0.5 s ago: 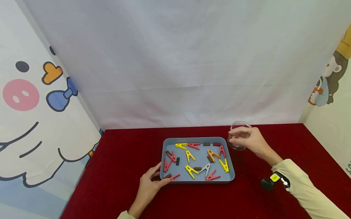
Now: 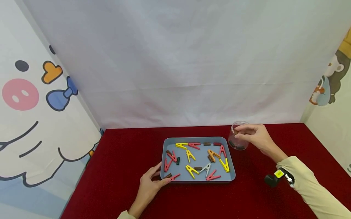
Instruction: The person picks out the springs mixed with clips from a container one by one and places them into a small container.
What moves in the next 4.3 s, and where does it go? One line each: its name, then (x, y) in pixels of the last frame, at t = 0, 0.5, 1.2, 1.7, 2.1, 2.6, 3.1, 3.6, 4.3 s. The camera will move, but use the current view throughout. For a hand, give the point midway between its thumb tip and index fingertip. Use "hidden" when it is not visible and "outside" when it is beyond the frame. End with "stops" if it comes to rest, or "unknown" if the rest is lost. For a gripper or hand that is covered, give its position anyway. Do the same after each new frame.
brown coil spring: (236, 132) (239, 130) (242, 129) (243, 128) hidden hidden hidden hidden hidden
right hand: (231, 132) (232, 130) (235, 129) (237, 128) (237, 127) (232, 129) (227, 132) (222, 135) (217, 139)

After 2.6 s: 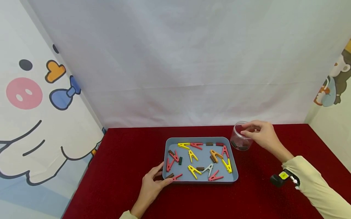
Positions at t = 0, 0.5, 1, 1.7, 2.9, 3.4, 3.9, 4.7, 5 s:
right hand: (235, 129) (230, 132) (225, 135) (219, 140) (209, 149) (207, 151) (206, 155) stops

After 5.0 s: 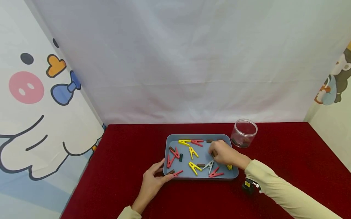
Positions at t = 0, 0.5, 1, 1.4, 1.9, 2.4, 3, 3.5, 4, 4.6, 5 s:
brown coil spring: (213, 155) (213, 155) (215, 154) (215, 154) (217, 152) (217, 151) (220, 148) (223, 145) (227, 142) (232, 138) (237, 135)
right hand: (207, 152) (208, 153) (209, 152) (209, 151) (211, 150) (211, 149) (214, 147) (217, 143) (220, 140) (225, 136) (230, 132)

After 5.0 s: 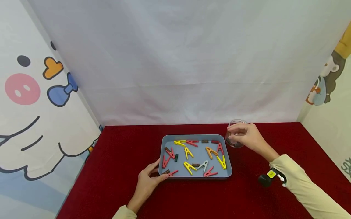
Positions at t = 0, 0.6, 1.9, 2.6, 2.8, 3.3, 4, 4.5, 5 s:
brown coil spring: (229, 134) (234, 130) (239, 127) hidden hidden hidden hidden hidden hidden
right hand: (223, 132) (227, 130) (232, 127) (230, 128) (227, 129) (221, 133) (212, 140) (206, 142) (201, 148)

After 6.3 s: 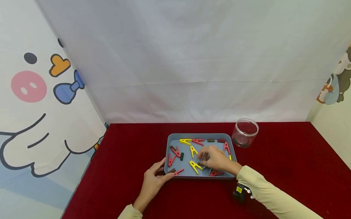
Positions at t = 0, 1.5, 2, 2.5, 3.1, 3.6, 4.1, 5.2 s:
brown coil spring: (201, 164) (204, 158) (206, 154) (208, 153) (210, 152) (213, 150) (216, 148) (223, 143)
right hand: (195, 158) (198, 156) (201, 153) (203, 152) (206, 150) (208, 148) (211, 147) (218, 142)

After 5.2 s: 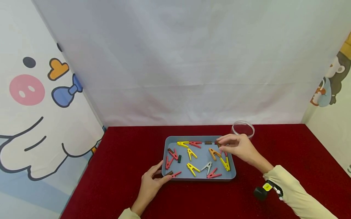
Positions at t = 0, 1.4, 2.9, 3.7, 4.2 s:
brown coil spring: (219, 145) (231, 135) (243, 128) hidden hidden
right hand: (215, 144) (226, 135) (235, 128) (236, 127) (229, 127)

